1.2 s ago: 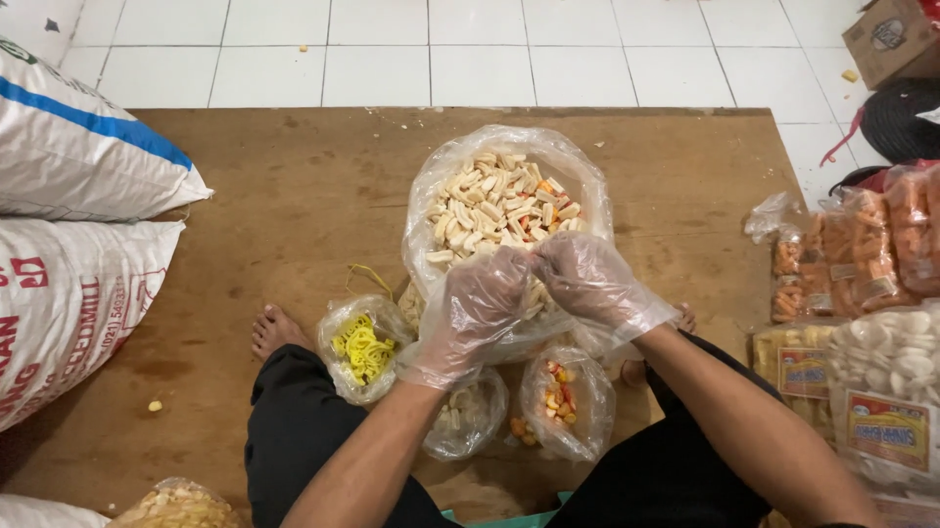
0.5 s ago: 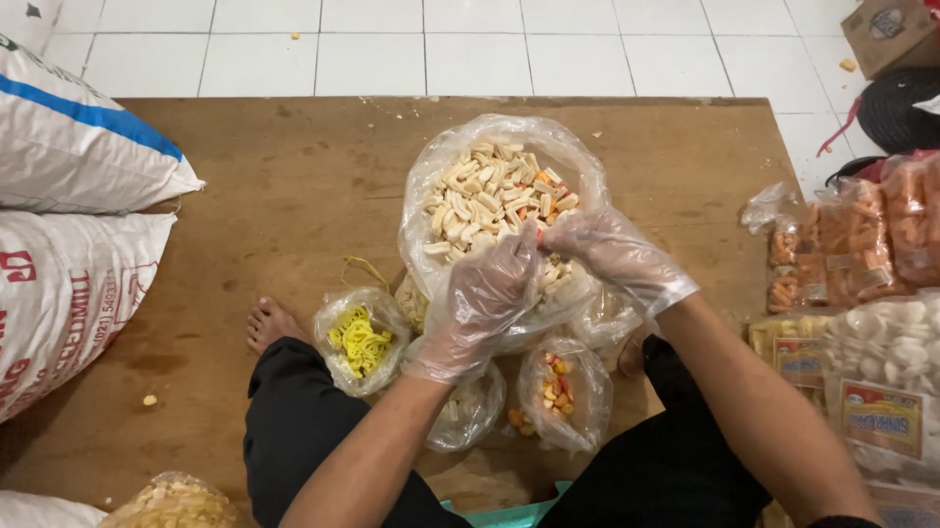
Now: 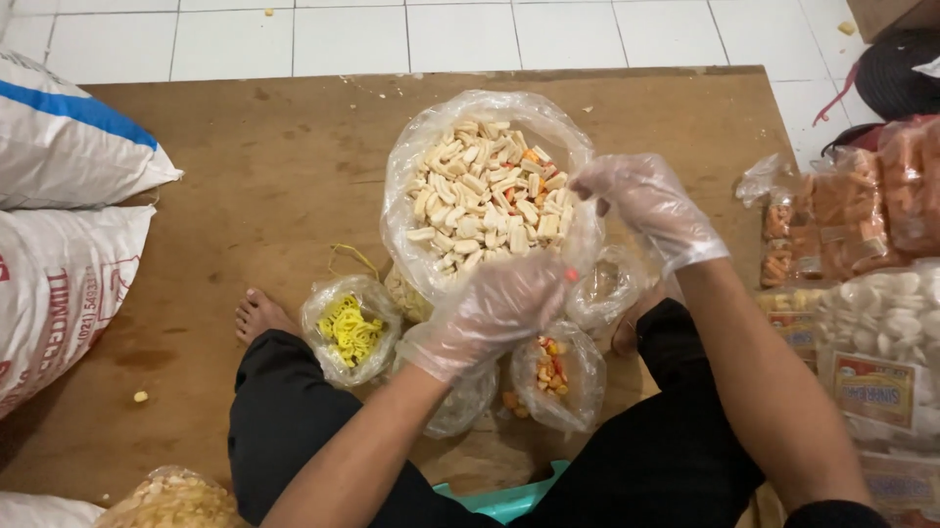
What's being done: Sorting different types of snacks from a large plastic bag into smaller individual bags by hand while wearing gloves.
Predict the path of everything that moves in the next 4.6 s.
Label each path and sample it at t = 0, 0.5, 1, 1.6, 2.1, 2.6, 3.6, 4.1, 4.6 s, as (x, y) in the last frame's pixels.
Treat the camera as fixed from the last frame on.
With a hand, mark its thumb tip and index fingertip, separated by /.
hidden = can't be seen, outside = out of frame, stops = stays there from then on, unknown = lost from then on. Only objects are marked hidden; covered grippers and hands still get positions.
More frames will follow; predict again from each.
left hand: (559, 282)/(538, 296) (535, 285)/(513, 305) (492, 263)/(486, 260) (527, 235)/(507, 234) (602, 322)/(595, 329) (545, 230)/(543, 230) (476, 349)/(458, 343) (495, 278)/(475, 302) (499, 263)/(476, 286)
right hand: (569, 176)/(572, 194) (547, 210)/(546, 211) (508, 200)/(530, 203) (508, 200)/(517, 207) (562, 227)/(569, 236) (526, 223)/(514, 207) (526, 188)/(523, 175) (538, 218)/(549, 219) (546, 215)/(559, 215)

